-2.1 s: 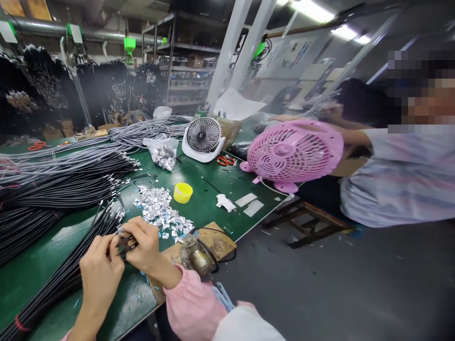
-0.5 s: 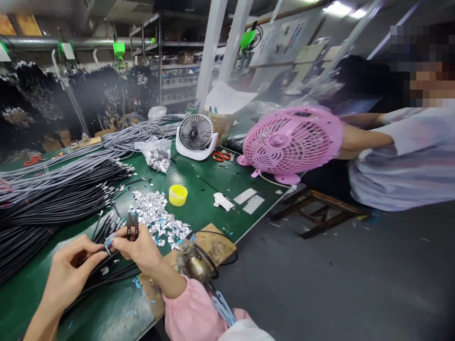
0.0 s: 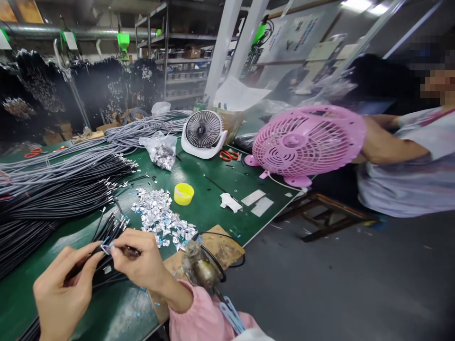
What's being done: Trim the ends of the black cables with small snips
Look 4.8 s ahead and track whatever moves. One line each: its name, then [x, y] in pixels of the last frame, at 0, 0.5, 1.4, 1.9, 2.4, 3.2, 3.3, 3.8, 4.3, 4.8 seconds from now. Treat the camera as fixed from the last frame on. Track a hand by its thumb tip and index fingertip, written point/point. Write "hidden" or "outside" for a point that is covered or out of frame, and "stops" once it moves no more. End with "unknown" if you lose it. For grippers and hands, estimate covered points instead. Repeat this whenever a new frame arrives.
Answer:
small dark snips: [131, 252] [130, 252] [132, 253] [133, 253] [134, 257] [134, 248] [132, 234] [150, 227] [129, 244] [129, 255]
black cable: [94, 253] [90, 257] [90, 260] [92, 260] [90, 258] [98, 263] [100, 263] [94, 259] [88, 257] [86, 260]
left hand: [100, 251]/[102, 247] [95, 255]/[97, 250] [95, 256]/[98, 249] [91, 257]/[98, 250] [86, 259]/[93, 256] [104, 258]/[104, 268] [106, 257]/[105, 270] [98, 258]/[99, 262] [95, 255]/[99, 253] [92, 260]/[95, 258]
right hand: [108, 250]/[108, 257] [108, 250]/[100, 252] [109, 250]/[105, 267] [109, 250]/[101, 256] [107, 251]/[101, 254] [104, 253]/[113, 265] [102, 249]/[115, 264] [127, 219]/[125, 225] [106, 242]/[101, 236] [101, 255]/[97, 258]

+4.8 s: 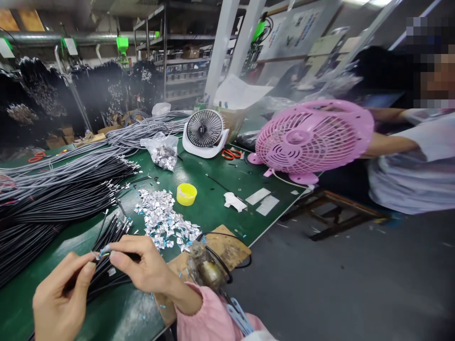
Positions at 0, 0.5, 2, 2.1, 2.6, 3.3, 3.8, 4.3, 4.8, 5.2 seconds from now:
small dark snips: [133, 257] [136, 255] [137, 241] [139, 232] [146, 233] [133, 266] [131, 268] [140, 236] [133, 254] [137, 242]
black cable: [90, 262] [94, 263] [103, 263] [108, 260] [110, 261] [101, 265] [101, 261] [108, 263] [101, 262] [104, 258]
left hand: [96, 262]/[99, 260] [95, 260]/[98, 258] [107, 257]/[108, 277] [110, 257]/[111, 271] [110, 260]/[116, 265] [102, 258]/[95, 289] [101, 255]/[101, 284] [113, 258]/[113, 273] [103, 259]/[106, 273] [108, 255]/[110, 273]
right hand: [105, 257]/[101, 261] [110, 253]/[104, 259] [106, 251]/[118, 267] [110, 247]/[121, 259] [119, 245]/[128, 254] [108, 268]/[109, 265] [110, 256]/[106, 260] [110, 244]/[120, 257] [110, 255]/[109, 259] [112, 245]/[119, 260]

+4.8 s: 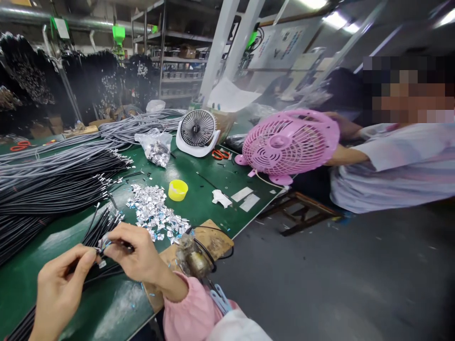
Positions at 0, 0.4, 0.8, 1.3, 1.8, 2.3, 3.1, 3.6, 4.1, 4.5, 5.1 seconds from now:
small dark snips: [127, 245] [130, 234] [124, 243] [145, 231] [140, 221] [132, 244] [133, 237] [137, 243] [133, 245] [130, 263] [136, 235]
left hand: [95, 250]/[98, 264] [100, 246]/[102, 264] [98, 248]/[100, 266] [98, 248]/[99, 266] [101, 249]/[104, 254] [99, 247]/[98, 250] [99, 251]/[98, 256] [99, 250]/[97, 260] [97, 252]/[92, 263] [95, 253]/[92, 264] [100, 252]/[98, 260]
right hand: [103, 246]/[101, 251] [105, 236]/[112, 251] [102, 239]/[111, 249] [127, 220]/[124, 236] [123, 214]/[124, 231] [108, 238]/[105, 245] [113, 235]/[111, 244] [107, 241]/[106, 246] [107, 238]/[102, 244] [107, 247]/[100, 243] [113, 240]/[109, 242]

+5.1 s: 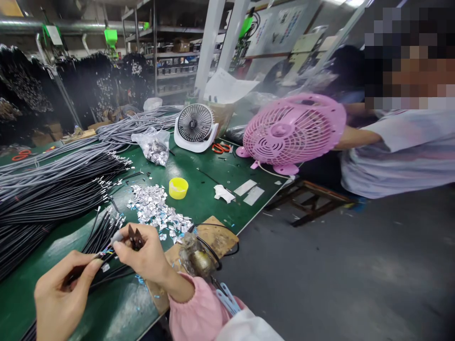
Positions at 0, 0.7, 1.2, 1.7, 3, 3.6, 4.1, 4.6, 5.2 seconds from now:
small dark snips: [136, 239] [132, 243] [136, 235] [134, 231] [139, 233] [136, 244] [128, 248] [130, 235] [141, 234]
left hand: [100, 259]/[99, 266] [97, 256]/[104, 258] [101, 255]/[102, 257] [102, 254]/[101, 260] [103, 255]/[101, 262] [98, 253]/[97, 257] [98, 255]/[97, 259] [102, 252]/[107, 257] [104, 253]/[107, 261]
right hand: [113, 245]/[109, 248] [116, 242]/[104, 245] [107, 240]/[102, 233] [107, 241]/[102, 236] [99, 244]/[104, 232] [109, 241]/[102, 233] [107, 246]/[104, 243] [99, 256]/[106, 256] [100, 247]/[106, 235]

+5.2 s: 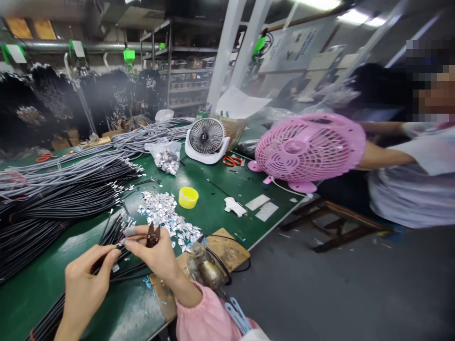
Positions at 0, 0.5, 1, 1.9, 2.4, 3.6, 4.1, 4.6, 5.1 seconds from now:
small dark snips: [153, 236] [147, 240] [156, 247] [214, 322] [117, 204] [127, 233] [133, 246] [134, 246] [131, 237]
black cable: [111, 250] [115, 249] [128, 249] [119, 251] [121, 250] [96, 250] [92, 255] [94, 253] [98, 254]
right hand: [116, 243]/[120, 234] [127, 243]/[119, 234] [126, 241]/[120, 235] [190, 299]/[179, 301] [110, 204]/[112, 211] [110, 237]/[107, 226] [107, 245]/[102, 241] [108, 246]/[104, 243] [101, 247]/[107, 236]

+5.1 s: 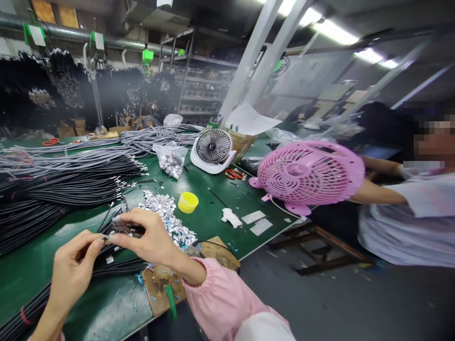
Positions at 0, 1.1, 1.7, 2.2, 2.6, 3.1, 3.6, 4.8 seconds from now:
small dark snips: [133, 228] [131, 238] [126, 252] [130, 239] [130, 230] [118, 262] [133, 219] [122, 240]
black cable: [100, 240] [102, 242] [101, 243] [100, 246] [104, 243] [100, 237] [91, 232] [92, 241]
left hand: [104, 235]/[106, 245] [103, 241]/[105, 257] [109, 242]/[105, 263] [99, 247]/[103, 249] [102, 242]/[108, 248] [114, 238]/[97, 262] [98, 234]/[97, 237] [100, 240]/[102, 233]
right hand: [105, 233]/[110, 224] [116, 235]/[110, 241] [111, 242]/[105, 241] [107, 244]/[113, 249] [114, 242]/[124, 246] [118, 243]/[112, 244] [116, 220]/[110, 214] [103, 243]/[103, 231]

